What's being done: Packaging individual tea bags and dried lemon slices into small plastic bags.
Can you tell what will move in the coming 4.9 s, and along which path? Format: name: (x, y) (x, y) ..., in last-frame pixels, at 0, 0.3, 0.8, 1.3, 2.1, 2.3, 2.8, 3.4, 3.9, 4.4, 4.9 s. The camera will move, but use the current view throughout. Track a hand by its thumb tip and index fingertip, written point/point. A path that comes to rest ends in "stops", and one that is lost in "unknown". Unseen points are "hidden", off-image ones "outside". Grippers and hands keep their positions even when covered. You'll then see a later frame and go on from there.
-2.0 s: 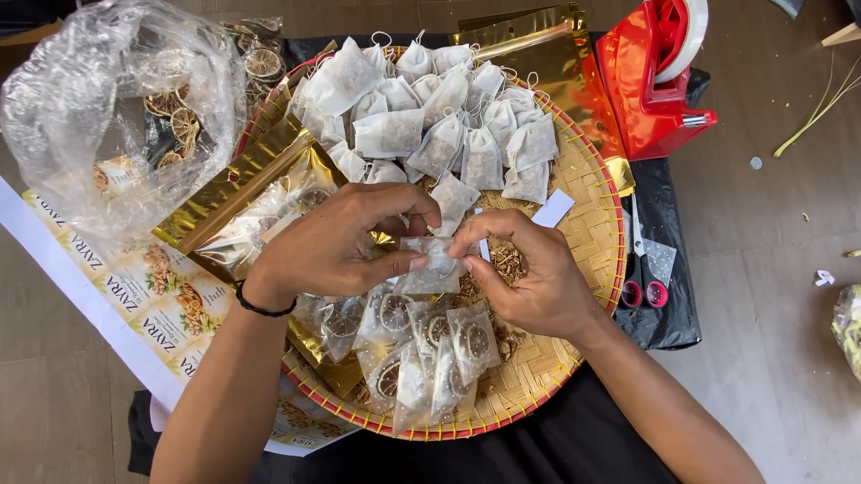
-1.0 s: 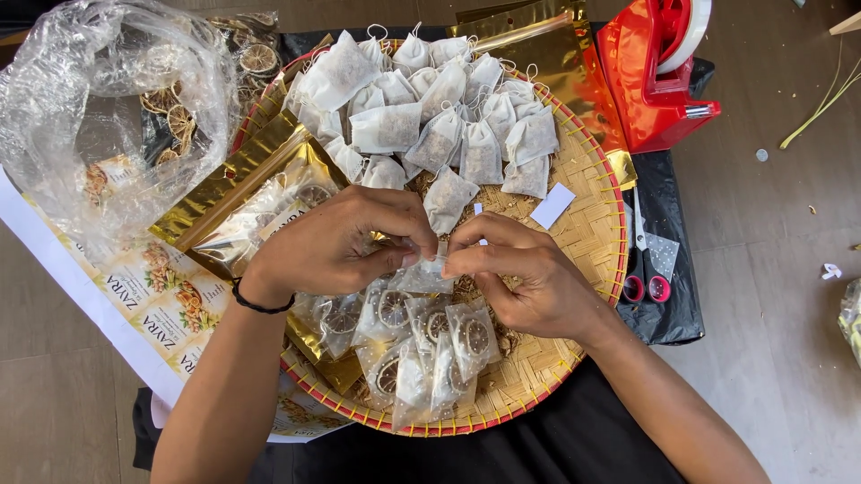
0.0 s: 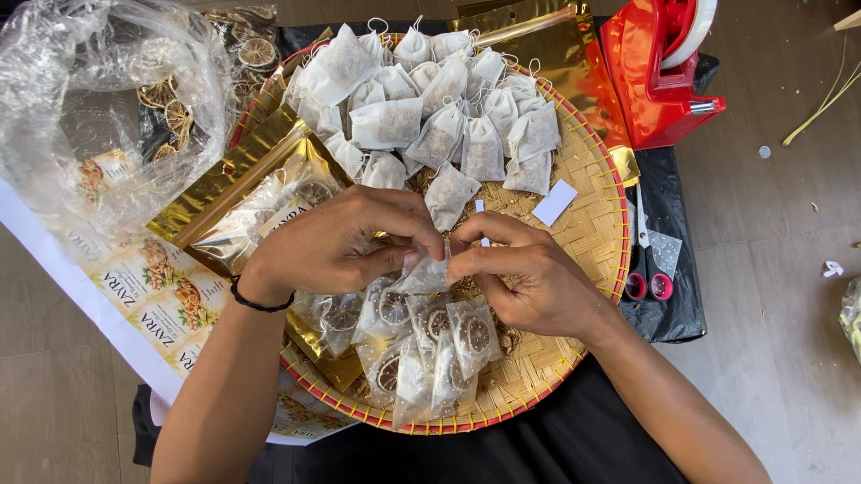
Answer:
left hand: (417, 254)/(445, 261) (423, 254)/(446, 252) (408, 247)/(436, 255) (406, 247)/(431, 259) (402, 248)/(417, 266) (401, 258)/(423, 268) (427, 258)/(424, 272) (415, 248)/(414, 268) (415, 248)/(421, 271) stops
right hand: (475, 261)/(445, 284) (478, 261)/(450, 280) (474, 260)/(447, 282) (472, 260)/(447, 279) (473, 260)/(461, 290) (472, 260)/(468, 292) (471, 261)/(464, 293) (484, 282)/(471, 288) (480, 265)/(479, 268) (482, 247)/(478, 253) (494, 247)/(475, 259)

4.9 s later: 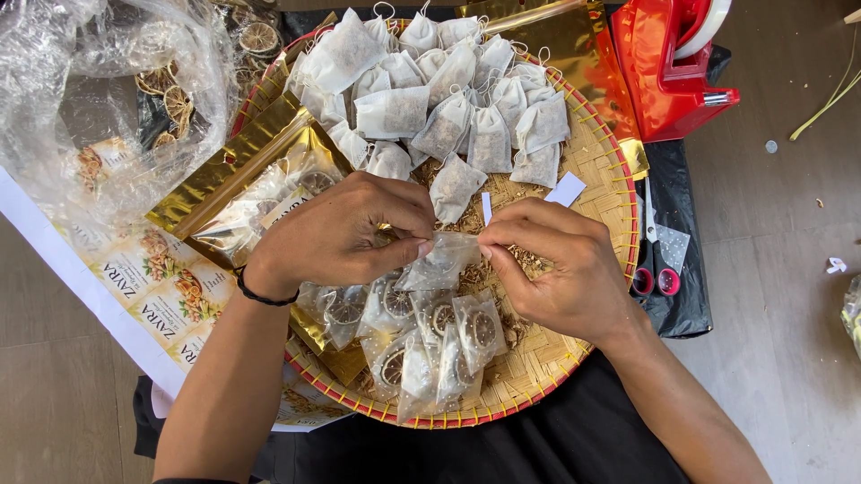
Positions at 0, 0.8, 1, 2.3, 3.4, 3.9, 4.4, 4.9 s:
right hand: (502, 241)/(483, 253) (494, 264)/(491, 264) (493, 270)/(490, 275) (497, 268)/(489, 272) (494, 265)/(492, 265) stops

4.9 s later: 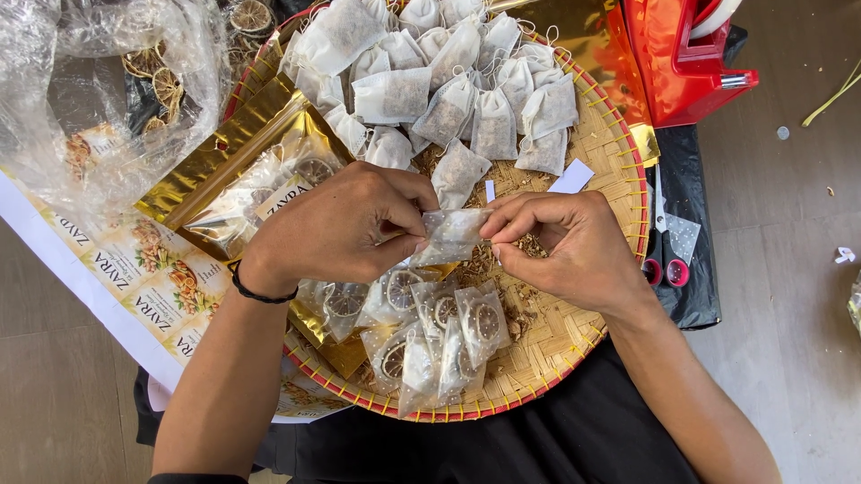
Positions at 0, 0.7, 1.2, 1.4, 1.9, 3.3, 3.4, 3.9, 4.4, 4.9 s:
small clear plastic packet with tea bag and lemon slice: (451, 235) (451, 233) (455, 219) (456, 217) (458, 219) (465, 218) (465, 218) (459, 236) (455, 238) (453, 239)
left hand: (420, 244)/(425, 260) (418, 239)/(413, 259) (415, 227)/(410, 249) (415, 234)/(419, 234) (417, 236)/(421, 236) (420, 225)/(420, 225) (416, 223)/(405, 224) (438, 220)/(470, 201) (428, 225)/(468, 215) (434, 234)/(475, 224)
right hand: (500, 252)/(499, 249) (499, 243)/(493, 246) (498, 230)/(505, 229) (498, 246)/(508, 238) (500, 236)/(509, 227) (509, 225)/(515, 216) (510, 225)/(517, 216) (496, 238)/(501, 227) (494, 255)/(498, 248) (492, 252)/(495, 248)

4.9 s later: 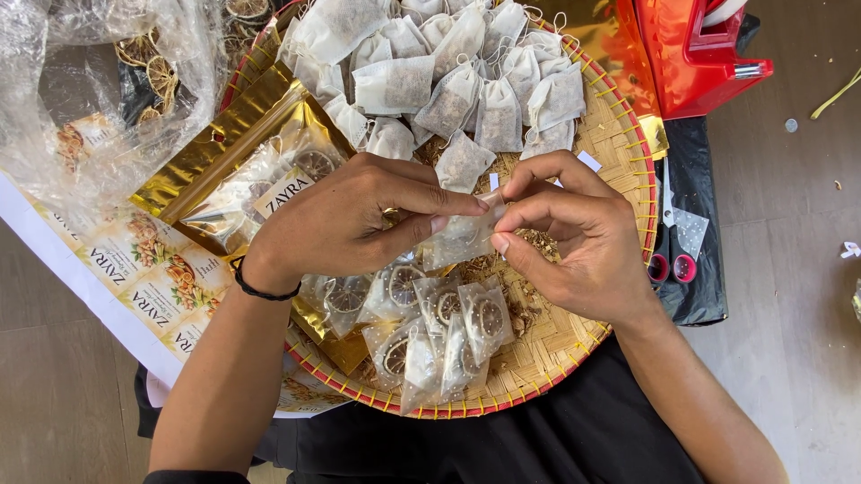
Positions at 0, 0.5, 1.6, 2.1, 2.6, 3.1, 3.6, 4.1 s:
left hand: (438, 225)/(481, 215) (427, 221)/(477, 213) (409, 225)/(479, 222) (404, 225)/(467, 226) (404, 223)/(466, 225) (402, 224)/(466, 222) stops

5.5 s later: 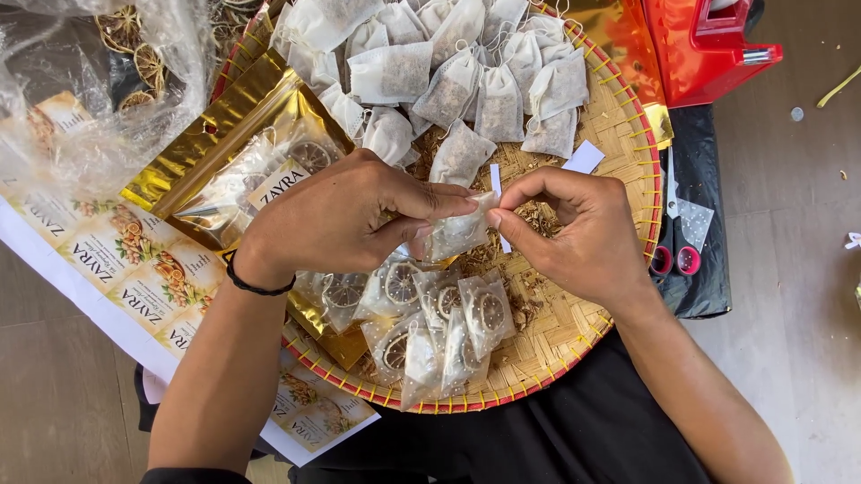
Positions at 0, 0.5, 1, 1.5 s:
small clear plastic packet with tea bag and lemon slice: (455, 230) (455, 237) (468, 217) (466, 223)
left hand: (405, 231)/(467, 219) (403, 237)/(464, 229) (441, 226)/(465, 163) (435, 236)/(474, 173)
right hand: (497, 222)/(499, 215) (493, 228)/(482, 207) (509, 214)/(508, 204) (504, 215)/(505, 205)

